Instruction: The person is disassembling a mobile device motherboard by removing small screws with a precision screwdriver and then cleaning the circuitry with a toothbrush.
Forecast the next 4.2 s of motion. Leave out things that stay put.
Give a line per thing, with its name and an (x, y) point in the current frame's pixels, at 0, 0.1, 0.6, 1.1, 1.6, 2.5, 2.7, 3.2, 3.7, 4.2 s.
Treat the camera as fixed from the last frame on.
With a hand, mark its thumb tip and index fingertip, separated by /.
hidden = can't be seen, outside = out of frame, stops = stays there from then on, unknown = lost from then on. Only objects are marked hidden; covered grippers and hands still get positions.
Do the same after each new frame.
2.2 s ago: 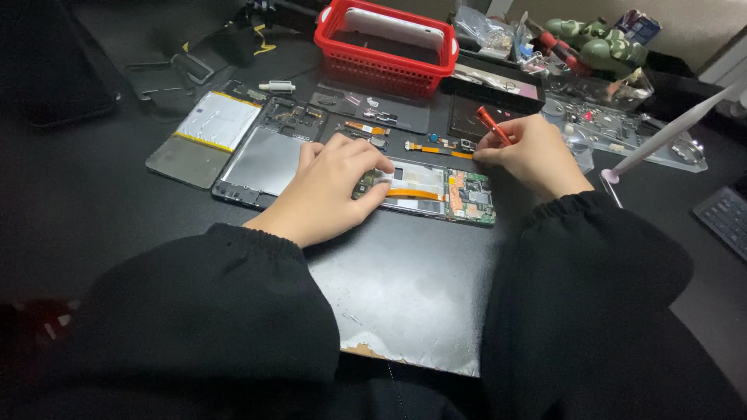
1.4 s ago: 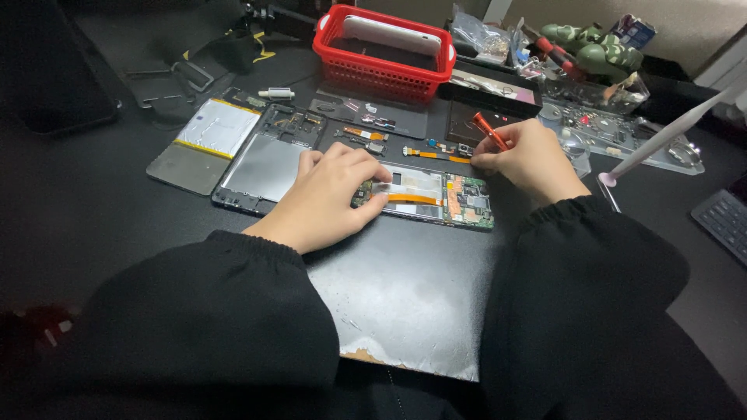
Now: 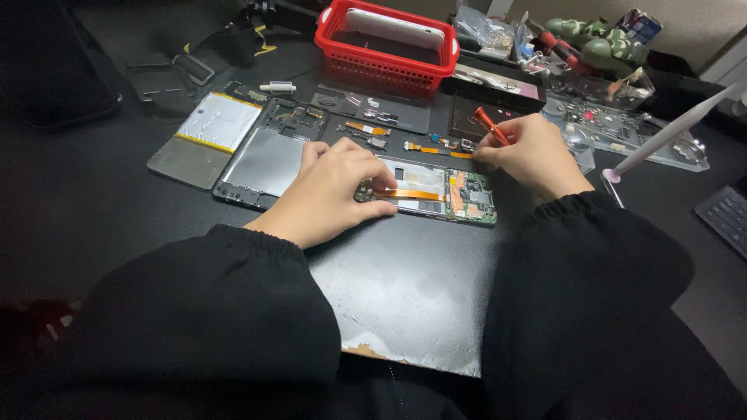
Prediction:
red precision screwdriver: (496, 132) (497, 129) (508, 113) (519, 105) (519, 103) (520, 101) (521, 101) (521, 100) (520, 95) (478, 120)
left hand: (397, 214)/(389, 194) (396, 213)/(390, 191) (395, 213)/(384, 190) (377, 201)/(369, 190) (376, 201)/(361, 185) (379, 210)/(361, 193) (372, 201)/(362, 192) stops
right hand: (480, 155)/(477, 151) (478, 152)/(477, 150) (491, 124)/(492, 131) (499, 114)/(501, 121) (497, 114)/(499, 120) (501, 105)/(498, 111) (501, 106)/(500, 113) (499, 106)/(498, 109) (501, 97)/(498, 111) (491, 84)/(440, 122)

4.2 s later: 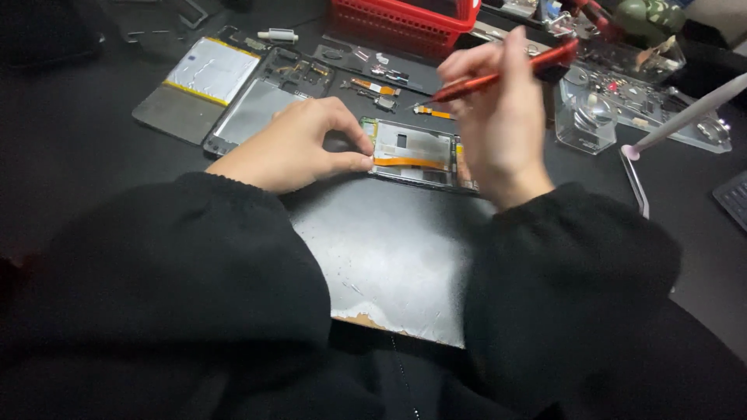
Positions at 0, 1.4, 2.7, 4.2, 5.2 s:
red precision screwdriver: (500, 77) (401, 161) (383, 166) (398, 141) (380, 153)
left hand: (373, 164)/(371, 156) (359, 154)/(362, 144) stops
right hand: (519, 34)/(456, 78) (374, 160)/(373, 155) (373, 168)/(360, 160) (365, 163)/(373, 136) (379, 173)/(364, 139)

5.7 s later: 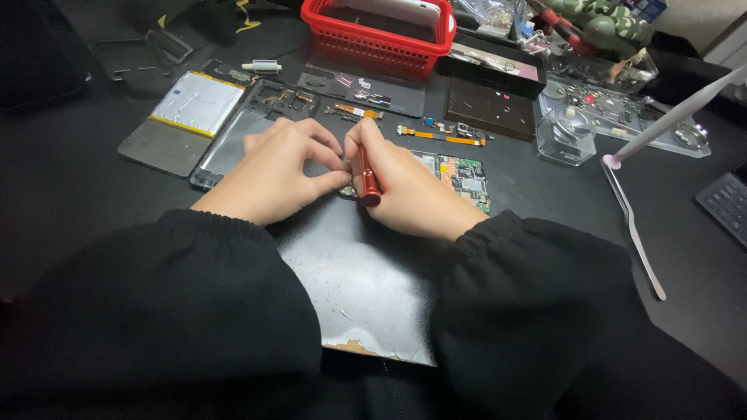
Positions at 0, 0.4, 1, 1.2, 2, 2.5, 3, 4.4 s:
red precision screwdriver: (365, 175) (400, 149) (525, 183) (482, 187) (461, 187) (453, 171) (449, 175) (460, 176)
right hand: (362, 195)/(347, 164) (365, 156)/(381, 132) (467, 181)/(507, 164) (443, 191)/(474, 177) (448, 196)/(441, 195) (439, 195)/(437, 173) (450, 199)/(434, 173) (440, 209)/(449, 175)

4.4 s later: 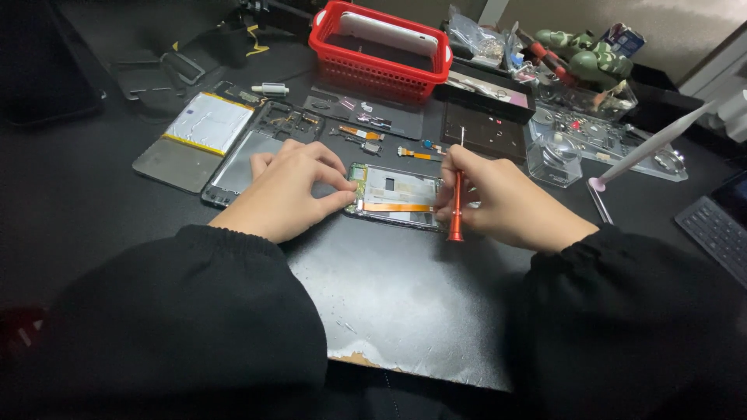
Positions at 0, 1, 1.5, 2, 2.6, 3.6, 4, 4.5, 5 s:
red precision screwdriver: (458, 196) (451, 194) (456, 196) (490, 187) (513, 156) (491, 168) (569, 159) (526, 159) (524, 156)
long orange flex cable: (399, 208) (399, 205) (399, 204) (424, 196) (441, 140) (432, 168) (444, 170) stops
left hand: (348, 198)/(348, 199) (350, 198)/(349, 201) (350, 197)/(350, 197) (352, 200)/(352, 200) (359, 197)/(359, 201) (348, 199)/(348, 201) (383, 181)/(378, 178) (464, 239)/(453, 187) (462, 238)/(449, 193)
right hand: (438, 227)/(447, 195) (437, 213)/(442, 194) (443, 213)/(451, 189) (476, 205)/(482, 172) (488, 157)/(520, 138) (466, 175)/(488, 159) (582, 140)/(530, 113) (510, 143)/(536, 135) (502, 142)/(530, 137)

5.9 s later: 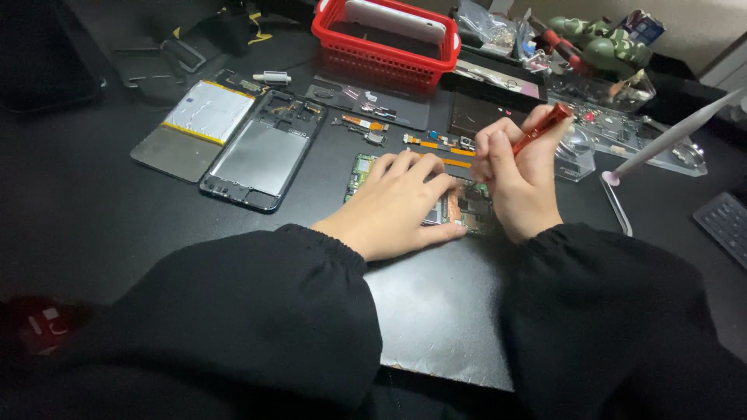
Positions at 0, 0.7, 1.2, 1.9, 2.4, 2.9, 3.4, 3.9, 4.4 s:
red precision screwdriver: (525, 139) (512, 141) (507, 146) (521, 148) (519, 149) (514, 145) (515, 144) (501, 145) (513, 144)
right hand: (500, 131)/(523, 120) (483, 141)/(533, 104) (469, 164)/(532, 96) (489, 142)/(533, 110) (502, 136)/(550, 110) (507, 136)/(540, 93) (483, 148)/(538, 102) (476, 153)/(520, 102) (499, 153)/(536, 101)

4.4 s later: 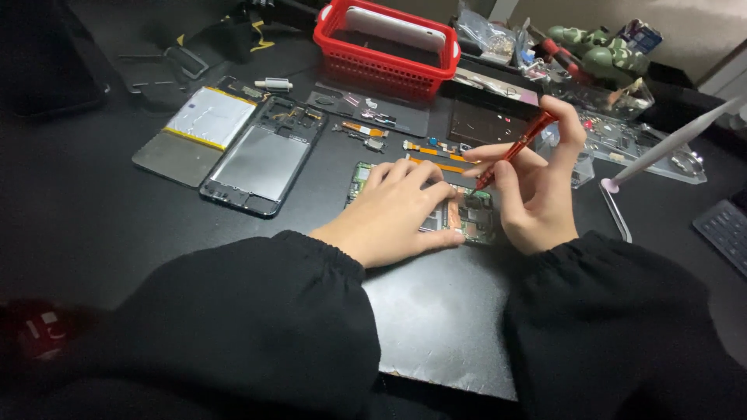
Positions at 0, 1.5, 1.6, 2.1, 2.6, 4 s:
right hand: (498, 159)/(535, 109) (479, 168)/(534, 116) (480, 168)/(538, 122) (489, 164)/(529, 114) (480, 168)/(533, 119) (476, 170)/(534, 123)

